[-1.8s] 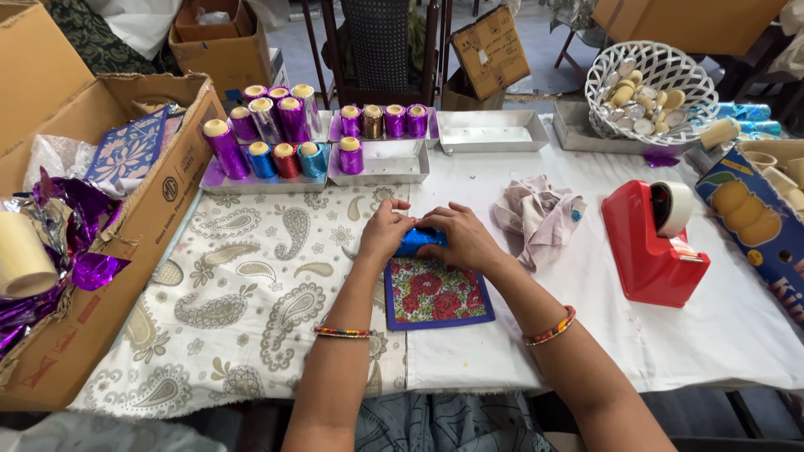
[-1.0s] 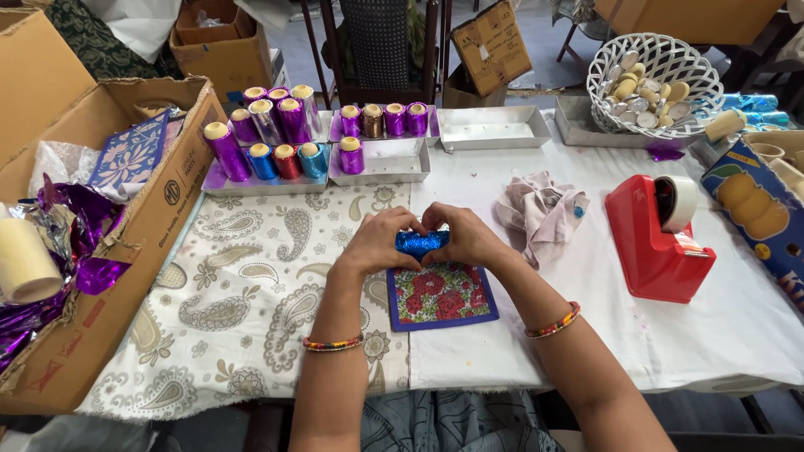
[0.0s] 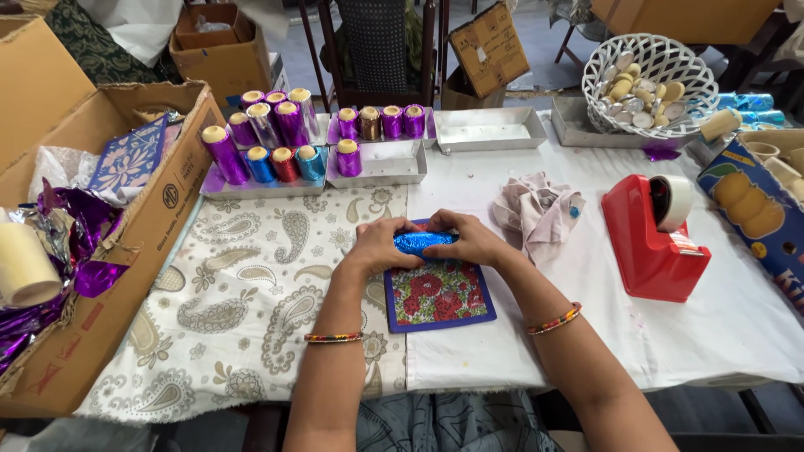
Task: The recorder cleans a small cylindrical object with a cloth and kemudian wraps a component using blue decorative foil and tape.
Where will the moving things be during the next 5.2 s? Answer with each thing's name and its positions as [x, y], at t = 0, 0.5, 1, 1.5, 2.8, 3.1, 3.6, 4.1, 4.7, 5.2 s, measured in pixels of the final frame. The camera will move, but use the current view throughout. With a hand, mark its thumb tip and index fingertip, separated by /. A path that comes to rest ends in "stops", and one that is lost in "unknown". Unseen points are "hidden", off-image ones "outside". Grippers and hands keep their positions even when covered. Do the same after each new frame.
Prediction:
blue foil sheet: [423, 244] [423, 242] [432, 253] [432, 261] [421, 238] [421, 240] [422, 244] [424, 250] [426, 246] [424, 238]
left hand: [418, 266]/[418, 234] [421, 248]/[414, 227] [416, 254]/[410, 239] [418, 273]/[417, 250] [426, 256]/[425, 205] [419, 251]/[418, 220] [421, 254]/[422, 206] [409, 215]/[405, 207] [419, 252]/[405, 246] [420, 246]/[408, 211]
right hand: [429, 254]/[431, 230] [427, 238]/[424, 220] [433, 220]/[430, 211] [431, 242]/[440, 239] [433, 237]/[433, 232] [431, 239]/[433, 232] [428, 236]/[430, 199] [425, 237]/[426, 214] [428, 243]/[423, 221] [426, 235]/[431, 218]

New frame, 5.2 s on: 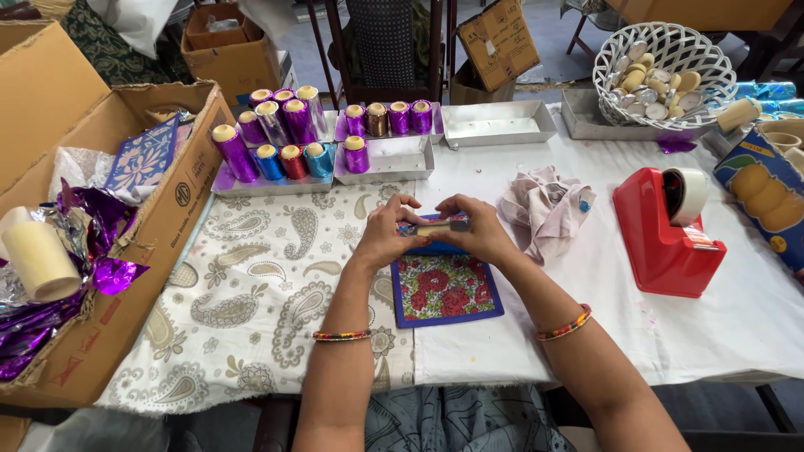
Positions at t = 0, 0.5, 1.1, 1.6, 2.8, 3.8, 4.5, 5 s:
left hand: [430, 243]/[417, 208] [431, 239]/[422, 206] [432, 232]/[425, 204] [438, 247]/[427, 212] [432, 236]/[427, 223] [430, 232]/[423, 220] [428, 227]/[425, 222] [429, 234]/[426, 226]
right hand: [435, 232]/[440, 215] [435, 250]/[439, 225] [435, 241]/[439, 219] [438, 237]/[441, 216] [437, 228]/[433, 224] [440, 226]/[440, 223] stops

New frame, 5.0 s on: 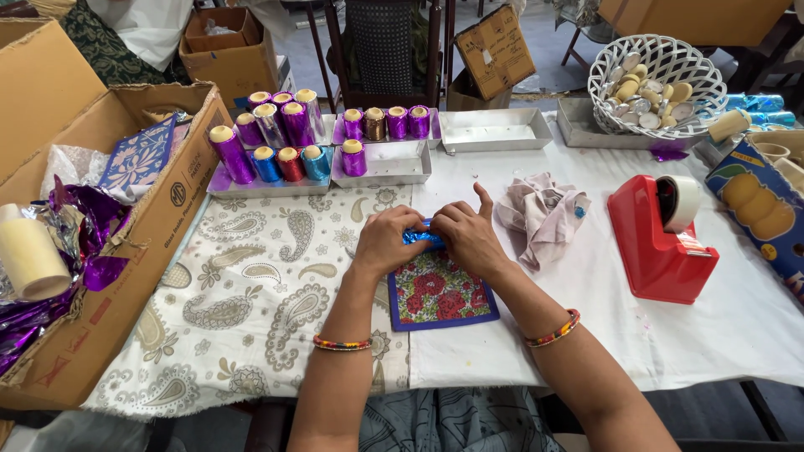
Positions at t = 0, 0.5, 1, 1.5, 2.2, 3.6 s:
left hand: [426, 240]/[423, 232] [426, 237]/[422, 229] [426, 236]/[422, 225] [423, 236]/[417, 215] [424, 238]/[423, 222] [419, 234]/[424, 225]

